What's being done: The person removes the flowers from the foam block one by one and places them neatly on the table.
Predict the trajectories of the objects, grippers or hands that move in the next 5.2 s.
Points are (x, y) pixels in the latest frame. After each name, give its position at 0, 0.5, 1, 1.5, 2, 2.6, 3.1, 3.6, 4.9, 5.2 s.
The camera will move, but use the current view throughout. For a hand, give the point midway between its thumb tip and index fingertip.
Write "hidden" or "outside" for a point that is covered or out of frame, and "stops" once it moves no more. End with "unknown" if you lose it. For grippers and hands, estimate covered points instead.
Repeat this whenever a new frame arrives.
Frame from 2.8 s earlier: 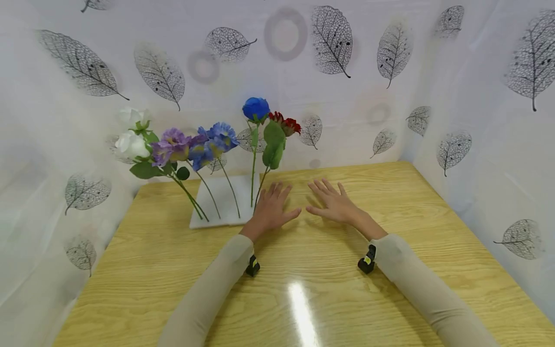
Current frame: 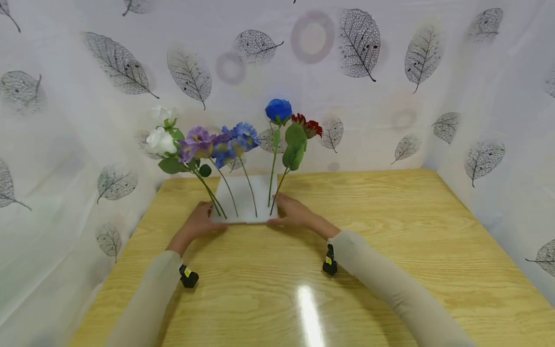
white foam block: (245, 199) (257, 199) (285, 198) (311, 196) (331, 195) (336, 194) stops
white rose with light green stem and leaves: (191, 167) (204, 166) (235, 163) (264, 162) (287, 159) (293, 159) (293, 159) (296, 158) stops
white rose with dark green stem and leaves: (193, 170) (208, 169) (243, 166) (278, 165) (306, 162) (313, 162) (320, 161) stops
purple flower: (210, 157) (224, 158) (260, 155) (296, 153) (322, 151) (329, 150) (338, 149) stops
left hand: (220, 214) (231, 214) (258, 212) (283, 209) (303, 207) (308, 207) (307, 203) (308, 195) (309, 188) (309, 188)
right hand: (271, 208) (284, 208) (311, 207) (339, 205) (357, 203) (362, 202) stops

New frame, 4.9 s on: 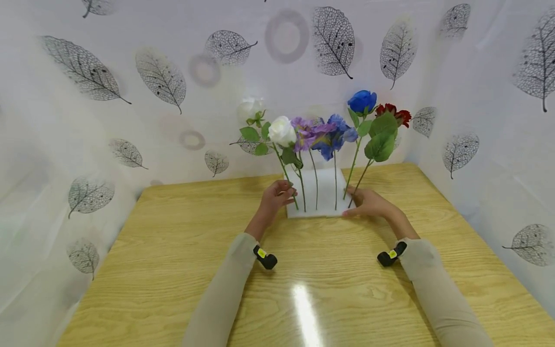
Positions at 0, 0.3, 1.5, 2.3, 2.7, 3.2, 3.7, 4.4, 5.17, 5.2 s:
white rose with light green stem and leaves: (279, 157) (281, 157) (291, 153) (290, 153) (292, 153) (285, 153) (268, 155) (251, 179) (206, 198) (202, 200)
left hand: (293, 188) (293, 188) (298, 185) (297, 186) (297, 185) (292, 183) (271, 189) (252, 212) (201, 226) (198, 226)

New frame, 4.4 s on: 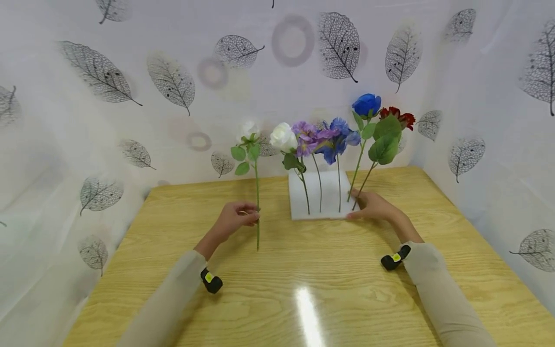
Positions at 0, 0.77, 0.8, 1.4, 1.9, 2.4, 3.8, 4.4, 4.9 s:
white rose with light green stem and leaves: (257, 180) (212, 198) (209, 200) (186, 217) (186, 222) (186, 223) (190, 223) stops
left hand: (257, 213) (207, 225) (204, 226) (179, 239) (179, 243) (179, 243) (205, 202) (272, 191) (303, 193)

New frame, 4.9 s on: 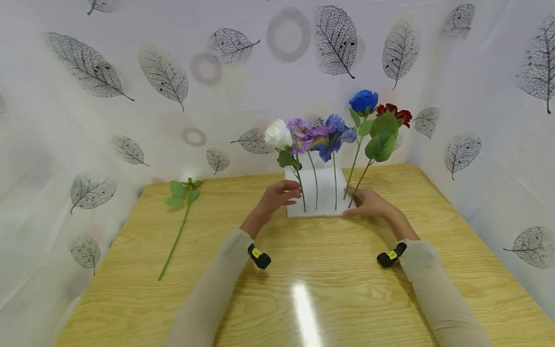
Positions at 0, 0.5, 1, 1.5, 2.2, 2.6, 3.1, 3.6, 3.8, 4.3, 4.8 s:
white rose with dark green stem and leaves: (293, 163) (293, 163) (298, 161) (296, 161) (293, 159) (293, 159) (281, 159) (277, 152) (276, 152) (267, 151) (255, 151)
left hand: (299, 190) (304, 199) (306, 198) (305, 197) (305, 196) (306, 195) (301, 193) (296, 190) (293, 190) (280, 191) (264, 193)

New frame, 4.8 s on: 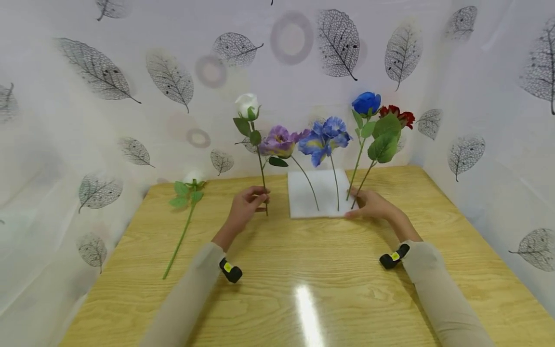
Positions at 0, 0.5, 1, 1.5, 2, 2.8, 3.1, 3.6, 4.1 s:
white rose with dark green stem and leaves: (258, 152) (249, 157) (249, 157) (236, 158) (213, 167) (206, 184) (205, 189) (202, 199) (201, 207)
left hand: (267, 193) (253, 196) (254, 196) (240, 196) (216, 204) (203, 218) (201, 221) (197, 226) (195, 232)

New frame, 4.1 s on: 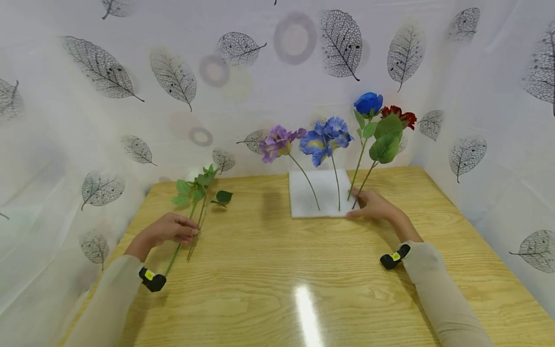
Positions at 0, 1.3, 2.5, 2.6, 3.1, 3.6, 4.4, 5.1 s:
left hand: (196, 230) (198, 236) (197, 235) (198, 235) (197, 230) (207, 216) (261, 196) (300, 195)

